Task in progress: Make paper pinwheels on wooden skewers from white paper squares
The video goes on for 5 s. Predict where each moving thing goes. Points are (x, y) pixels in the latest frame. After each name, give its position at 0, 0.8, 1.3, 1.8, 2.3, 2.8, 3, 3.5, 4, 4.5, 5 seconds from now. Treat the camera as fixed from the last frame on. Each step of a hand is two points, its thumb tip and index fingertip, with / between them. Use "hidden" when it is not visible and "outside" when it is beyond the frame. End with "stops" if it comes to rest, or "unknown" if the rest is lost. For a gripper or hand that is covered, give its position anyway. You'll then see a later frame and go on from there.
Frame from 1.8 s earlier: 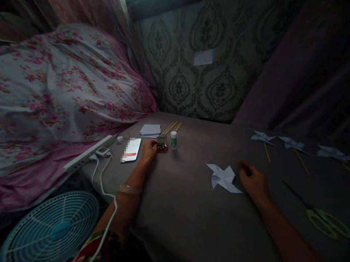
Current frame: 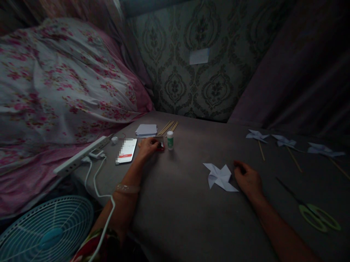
white paper pinwheel without a stick: (220, 178) (220, 178) (220, 178) (220, 178) (222, 176) (218, 162) (213, 155) (217, 153) (219, 154) stops
small metal thumbtack: hidden (198, 154) (215, 159) (232, 163) (236, 161) (243, 158) (236, 156) (219, 158) (220, 157) hidden hidden
right hand: (237, 168)/(233, 162) (227, 159)/(224, 156) (229, 166)/(225, 165) (233, 163)/(231, 163) (237, 163)/(234, 161) (243, 159)/(242, 159) (238, 157)/(236, 157) (220, 158)/(219, 159) stops

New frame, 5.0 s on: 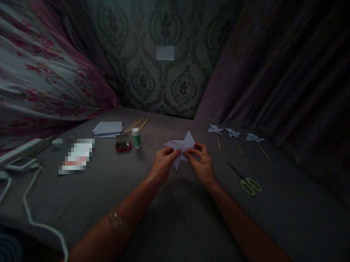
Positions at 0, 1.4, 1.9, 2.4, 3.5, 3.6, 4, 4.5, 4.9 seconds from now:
white paper pinwheel without a stick: (182, 149) (185, 148) (185, 148) (185, 149) (186, 154) stops
left hand: (184, 151)/(182, 152) (189, 155)/(187, 151) (189, 154)/(187, 152) (188, 154)/(187, 152) (187, 158)/(186, 155) stops

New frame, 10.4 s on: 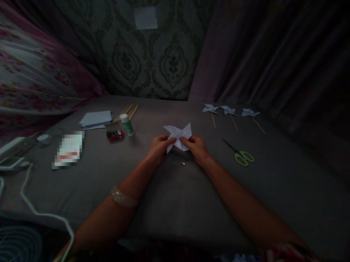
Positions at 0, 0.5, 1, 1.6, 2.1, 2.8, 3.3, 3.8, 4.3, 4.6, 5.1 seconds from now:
small metal thumbtack: (183, 164) (183, 164) (183, 164) hidden hidden hidden hidden hidden (183, 139) (184, 139) hidden
right hand: (179, 138)/(180, 138) (183, 134)/(180, 137) (194, 131)/(189, 140) (181, 164)/(180, 164) (189, 164)/(186, 167) (187, 172)/(182, 174) (184, 173)/(177, 173) (179, 175)/(176, 177) (185, 140)/(184, 141) (187, 142)/(184, 141) (187, 143)/(182, 143)

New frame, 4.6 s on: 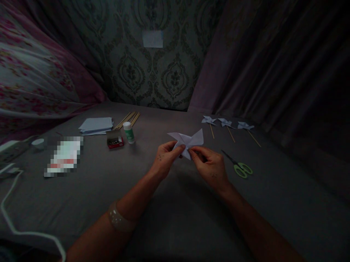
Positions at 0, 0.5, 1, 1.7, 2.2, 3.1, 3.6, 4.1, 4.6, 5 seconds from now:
white paper pinwheel without a stick: (186, 143) (186, 143) (187, 143) (188, 145) (188, 144) (189, 147) (191, 149) (189, 153) stops
left hand: (186, 146)/(186, 148) (188, 147)/(186, 149) (189, 147)/(188, 149) (191, 148)/(190, 150) (191, 148)/(190, 150) (193, 152)/(191, 150) (192, 153)/(190, 150) stops
right hand: (191, 152)/(187, 151) (191, 153)/(186, 153) (190, 152)/(186, 152) (192, 152)/(187, 153) (191, 151)/(187, 152) (190, 151)/(197, 148) (190, 152)/(189, 149) (189, 155)/(188, 153) stops

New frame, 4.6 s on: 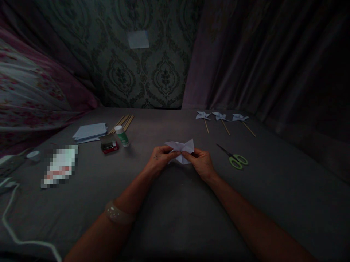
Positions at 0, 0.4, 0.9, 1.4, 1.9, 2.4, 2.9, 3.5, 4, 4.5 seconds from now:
white paper pinwheel without a stick: (182, 151) (181, 149) (180, 150) (181, 154) (181, 155) (190, 144) (187, 148) stops
left hand: (182, 153)/(181, 151) (182, 151)/(182, 150) (182, 151)/(181, 150) (179, 153)/(182, 150) (179, 153)/(183, 151) (172, 149)/(172, 139) (151, 136)/(152, 130) (139, 128)/(134, 125) (138, 125)/(133, 124) (134, 126)/(134, 126)
right hand: (181, 152)/(181, 151) (182, 151)/(181, 151) (184, 152)/(184, 151) (188, 154)/(182, 152) (189, 154)/(183, 152) (188, 148)/(190, 146) (187, 149)/(188, 149) stops

